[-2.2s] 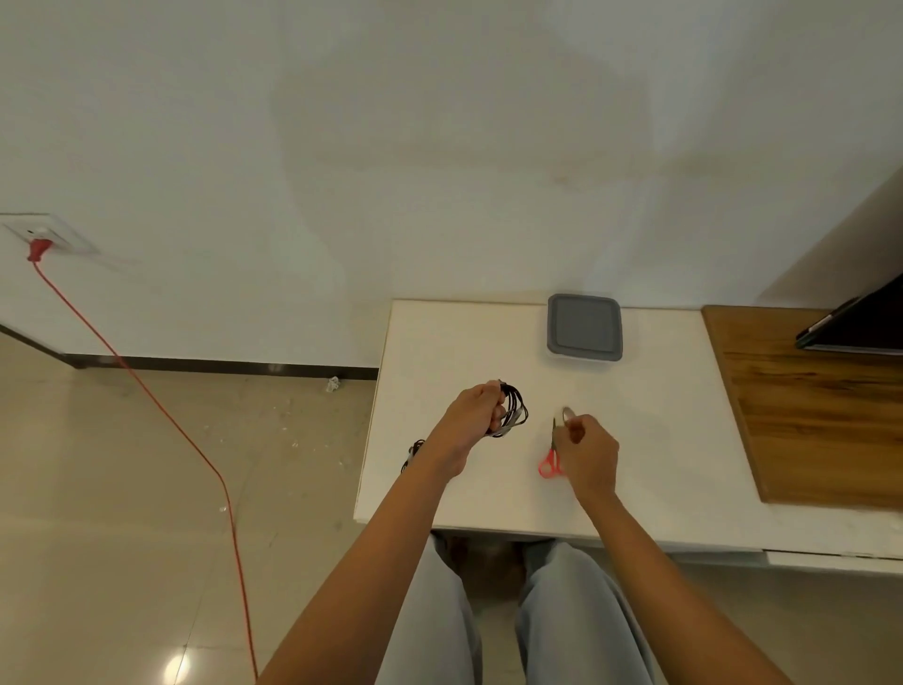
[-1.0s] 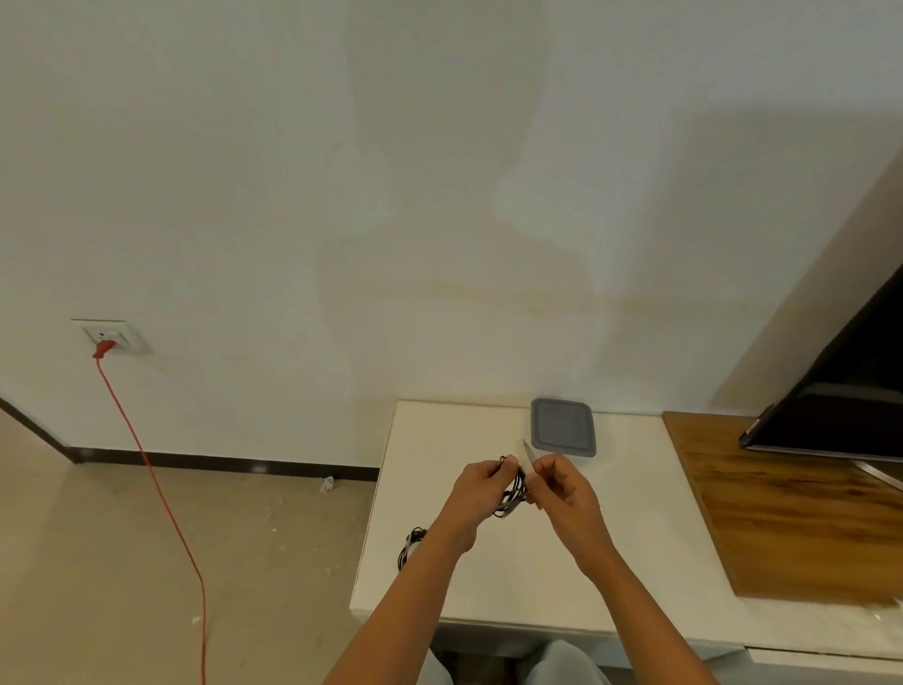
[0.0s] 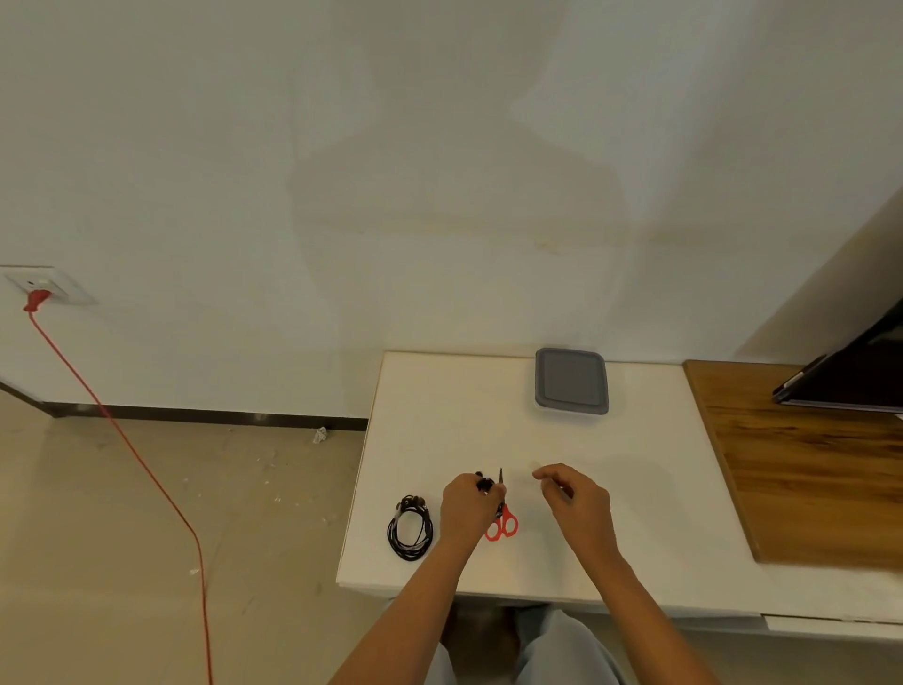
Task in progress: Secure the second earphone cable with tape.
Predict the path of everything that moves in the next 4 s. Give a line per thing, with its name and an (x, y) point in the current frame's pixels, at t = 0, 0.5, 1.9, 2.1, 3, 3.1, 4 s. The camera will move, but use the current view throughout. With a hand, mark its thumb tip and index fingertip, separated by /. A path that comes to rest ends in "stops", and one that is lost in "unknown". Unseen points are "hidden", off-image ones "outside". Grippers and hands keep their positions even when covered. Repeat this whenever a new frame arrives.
small coiled black earphone cable: (488, 490) (490, 490) (477, 503) (479, 508) stops
roll of clear tape: (550, 483) (544, 471) (519, 574) (536, 598) (523, 632) (535, 626) (493, 620)
left hand: (501, 486)/(494, 505) (491, 461)/(480, 493) (479, 482)/(493, 524) (491, 502)/(499, 532) (509, 510)/(526, 524) (506, 513)/(522, 531) (484, 503)/(505, 574)
right hand: (543, 481)/(535, 473) (542, 469)/(536, 464) (536, 493)/(520, 504) (543, 493)/(530, 501) (510, 514)/(495, 510) (507, 520)/(491, 513) (490, 523)/(515, 523)

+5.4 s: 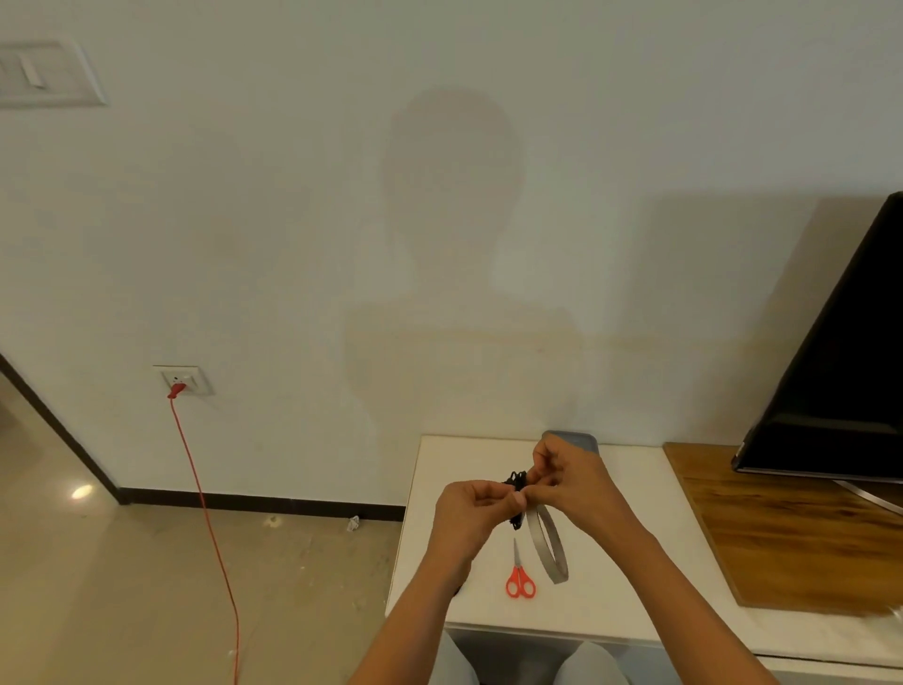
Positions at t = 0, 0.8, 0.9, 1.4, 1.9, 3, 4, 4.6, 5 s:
small coiled black earphone cable: (516, 494) (499, 502) (487, 499) (478, 522) (467, 512) (468, 523) (460, 522) (454, 516) (467, 491)
roll of clear tape: (546, 541) (523, 528) (523, 531) (532, 558) (519, 525) stops
red-handled scissors: (519, 575) (519, 575) (519, 575) (519, 575) (519, 575) (522, 585) (486, 534) (504, 558) (524, 572)
left hand: (524, 493)/(523, 493) (486, 492)/(490, 499) (483, 493)/(482, 495) (499, 541)/(490, 536) (480, 523)/(478, 523) (476, 526)/(475, 528) (466, 519)/(464, 527) (460, 511)/(463, 521) (468, 487)/(477, 497)
right hand: (525, 495)/(543, 476) (498, 532)/(502, 511) (497, 536)/(506, 516) (495, 554)/(527, 539) (489, 550)/(500, 506) (523, 587)/(529, 581) (481, 530)/(472, 542) (507, 561)/(508, 557) (486, 509)/(494, 501)

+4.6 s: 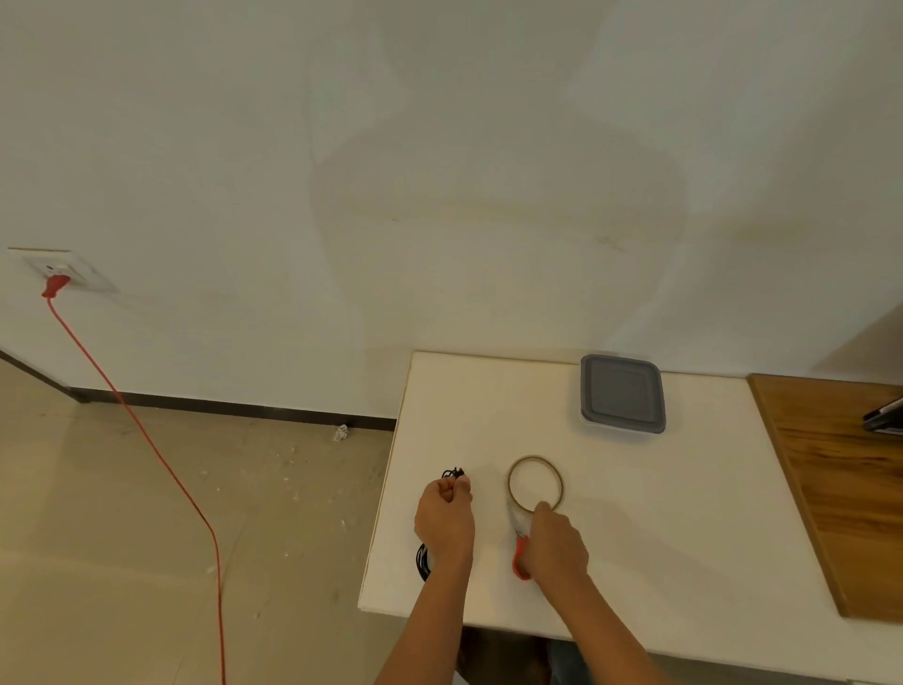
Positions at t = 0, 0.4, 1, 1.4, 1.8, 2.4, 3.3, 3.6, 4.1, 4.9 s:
small coiled black earphone cable: (453, 482) (473, 473) (531, 505) (549, 590) (549, 652) outside outside outside outside outside
red-handled scissors: (522, 549) (551, 578) stops
left hand: (462, 476)/(466, 488) (476, 467)/(489, 483) (531, 486)/(544, 487) (547, 567)/(571, 574) (545, 623)/(558, 608) (574, 680)/(573, 647) outside outside outside/(597, 655) outside
right hand: (525, 545)/(528, 541) (502, 506)/(514, 488) (575, 488)/(549, 492) (617, 558)/(567, 565) (587, 646)/(576, 646) (581, 671)/outside (608, 684)/outside outside (611, 682)/outside outside

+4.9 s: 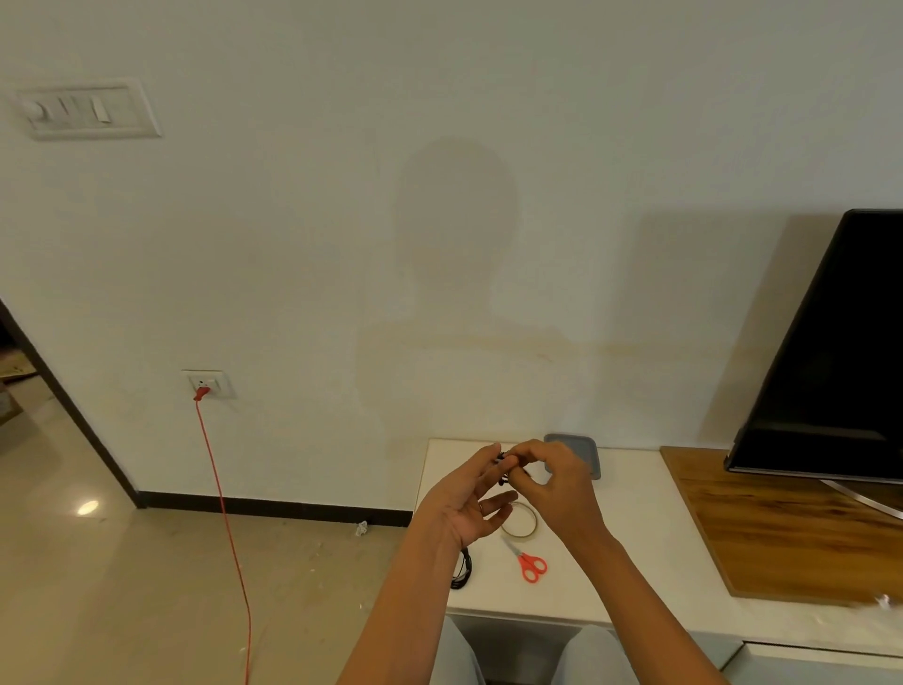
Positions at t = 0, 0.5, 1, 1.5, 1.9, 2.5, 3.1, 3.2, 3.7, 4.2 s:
small coiled black earphone cable: (504, 468) (499, 473) (507, 471) (503, 470) (502, 458) (494, 458) (511, 494) (499, 502) (486, 500) (460, 498)
left hand: (508, 448)/(512, 461) (480, 450)/(509, 468) (506, 453)/(506, 474) (503, 463)/(510, 458) (504, 448)/(506, 454) (505, 458)/(509, 457) (504, 489)/(504, 498) (504, 502)/(500, 512) (477, 501)/(479, 508) (469, 506)/(447, 514)
right hand: (510, 467)/(503, 464) (501, 464)/(506, 468) (512, 457)/(506, 466) (512, 459)/(508, 470) (520, 453)/(519, 442) (508, 463)/(504, 457) (498, 501)/(499, 508) (496, 508)/(497, 510) (487, 514)/(485, 500) (523, 487)/(528, 466)

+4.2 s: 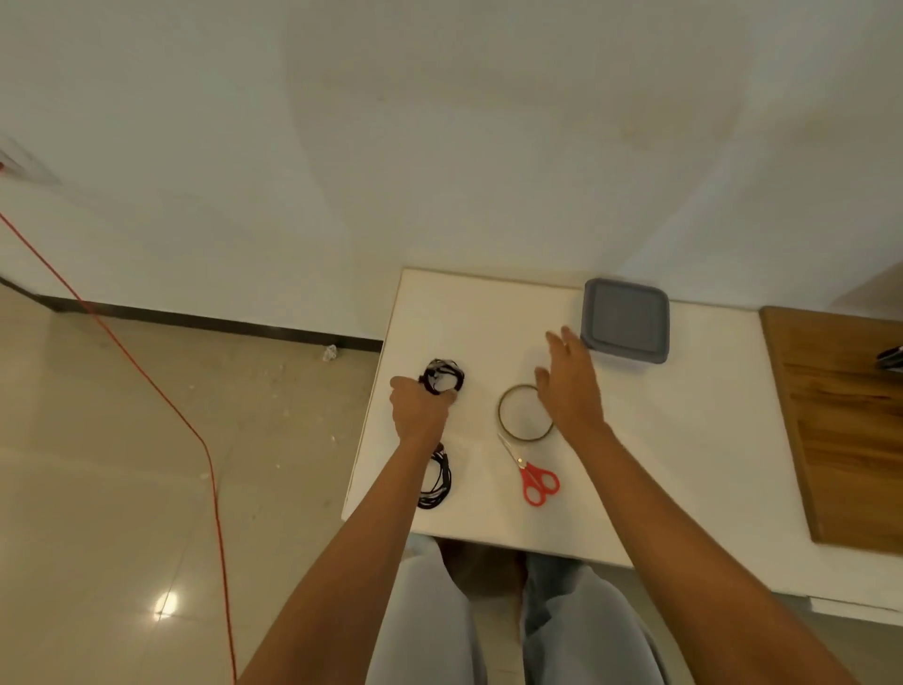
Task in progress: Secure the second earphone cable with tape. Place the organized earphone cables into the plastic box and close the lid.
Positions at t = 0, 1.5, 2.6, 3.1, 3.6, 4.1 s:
small coiled black earphone cable: (442, 377) (441, 381) (443, 373) (567, 389) (560, 418) (565, 417)
gray square lid: (625, 319) (674, 418) (670, 442) stops
clear plastic box: (622, 338) (567, 414) stops
left hand: (454, 392)/(421, 396) (532, 439)/(514, 417) (416, 433)/(431, 413) (543, 426)/(549, 422) (511, 418)/(522, 414) (414, 465)/(406, 466)
right hand: (542, 370)/(554, 336) (714, 451)/(705, 435) (554, 447)/(547, 429) (599, 392)/(593, 392) (597, 434)/(591, 443) (443, 478)/(452, 476)

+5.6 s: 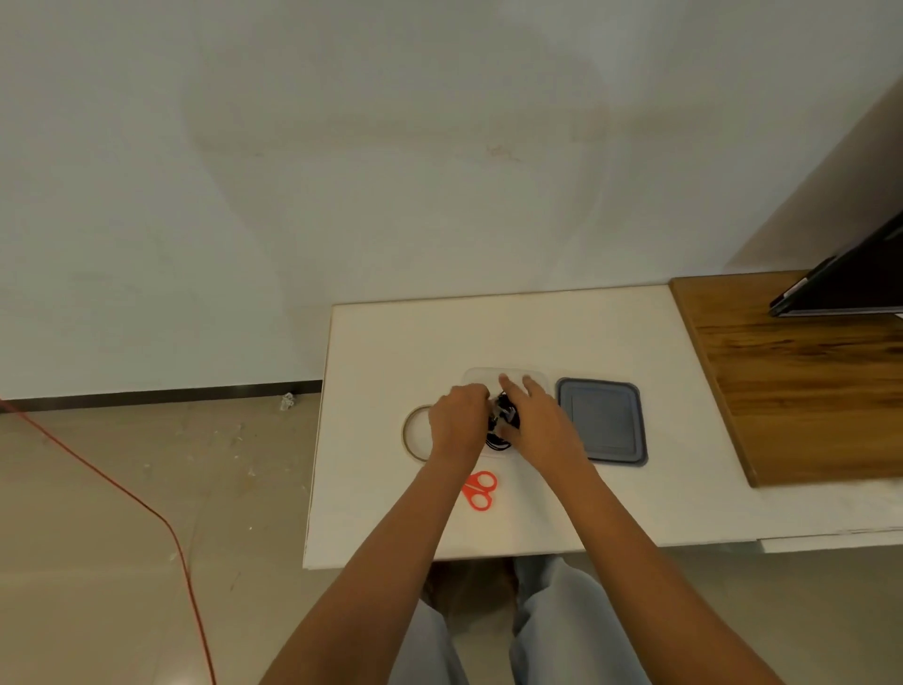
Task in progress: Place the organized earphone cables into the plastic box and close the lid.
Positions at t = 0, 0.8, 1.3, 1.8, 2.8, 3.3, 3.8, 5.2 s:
roll of clear tape: (427, 432) (427, 432) (427, 432) (427, 432) (427, 432) (427, 432) (478, 380) (606, 334)
red-handled scissors: (476, 489) (476, 489) (476, 489) (476, 489) (476, 489) (476, 489) (476, 489) (523, 440)
gray square lid: (602, 421) (582, 376) (517, 403) (513, 404) (519, 337) stops
clear plastic box: (506, 407) (506, 407) (516, 416) (514, 419) (518, 353) stops
left hand: (476, 399)/(478, 409) (469, 420)/(465, 395) (459, 410)/(465, 392) (457, 369)/(461, 389) (469, 329)/(472, 328) (416, 352)/(418, 349) (413, 419)/(417, 416) (520, 407)/(529, 407)
right hand: (501, 420)/(503, 376) (587, 404)/(594, 381) (471, 454)/(493, 416) (552, 367)/(552, 390) (567, 330)/(559, 325) (473, 399)/(481, 397) (502, 390)/(501, 393) (623, 349)/(626, 356)

